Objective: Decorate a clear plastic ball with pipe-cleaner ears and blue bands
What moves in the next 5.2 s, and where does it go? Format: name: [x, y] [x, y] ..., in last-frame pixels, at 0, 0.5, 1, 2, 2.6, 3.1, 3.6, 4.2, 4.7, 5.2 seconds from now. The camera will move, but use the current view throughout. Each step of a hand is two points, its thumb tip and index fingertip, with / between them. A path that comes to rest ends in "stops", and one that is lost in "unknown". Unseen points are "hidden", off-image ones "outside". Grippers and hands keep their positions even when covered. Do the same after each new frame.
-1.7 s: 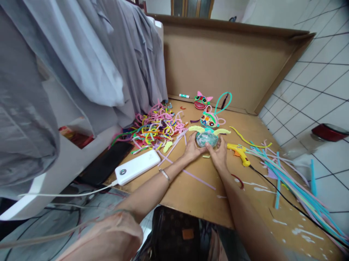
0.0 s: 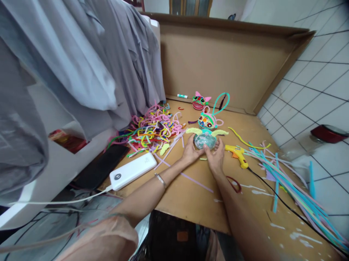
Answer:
right hand: [205, 145]/[218, 138] [206, 145]/[218, 139] [211, 144]/[220, 138] [243, 163]/[244, 157] [241, 163]/[244, 157] [240, 162]/[244, 157] [241, 162]/[245, 157] [241, 161]/[245, 155] [239, 160]/[244, 155] [232, 157]/[234, 150]

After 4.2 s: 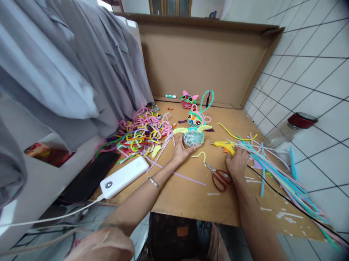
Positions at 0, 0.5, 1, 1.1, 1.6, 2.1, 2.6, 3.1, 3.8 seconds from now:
right hand: [230, 154]/[234, 148] [229, 153]/[232, 147] [221, 151]/[223, 144] [211, 146]/[213, 139] [195, 141]/[203, 133] stops

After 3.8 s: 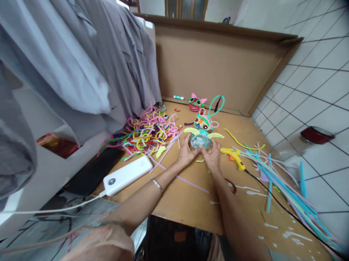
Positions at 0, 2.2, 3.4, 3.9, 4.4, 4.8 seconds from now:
left hand: [201, 149]/[192, 134] [197, 125]/[197, 109] [207, 131]/[203, 117] [206, 131]/[203, 113] [190, 123]/[189, 116] [197, 145]/[191, 135]

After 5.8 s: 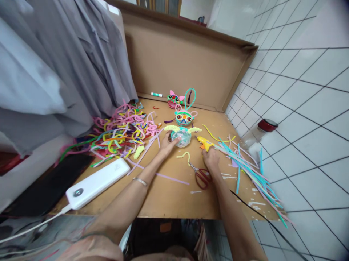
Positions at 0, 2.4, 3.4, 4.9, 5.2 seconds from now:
right hand: [205, 150]/[209, 150] [185, 143]/[192, 136] stops

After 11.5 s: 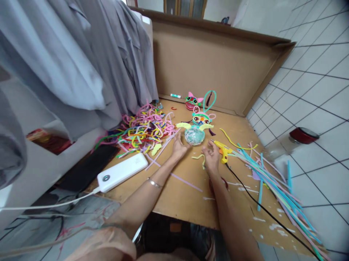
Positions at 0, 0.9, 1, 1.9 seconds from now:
left hand: [192, 145]/[182, 131] [157, 117]/[157, 114] [156, 119]/[155, 118] [138, 95]/[139, 97]
right hand: [204, 147]/[207, 141] [200, 160]/[196, 159] [199, 160]/[195, 160] [193, 162]/[191, 161]

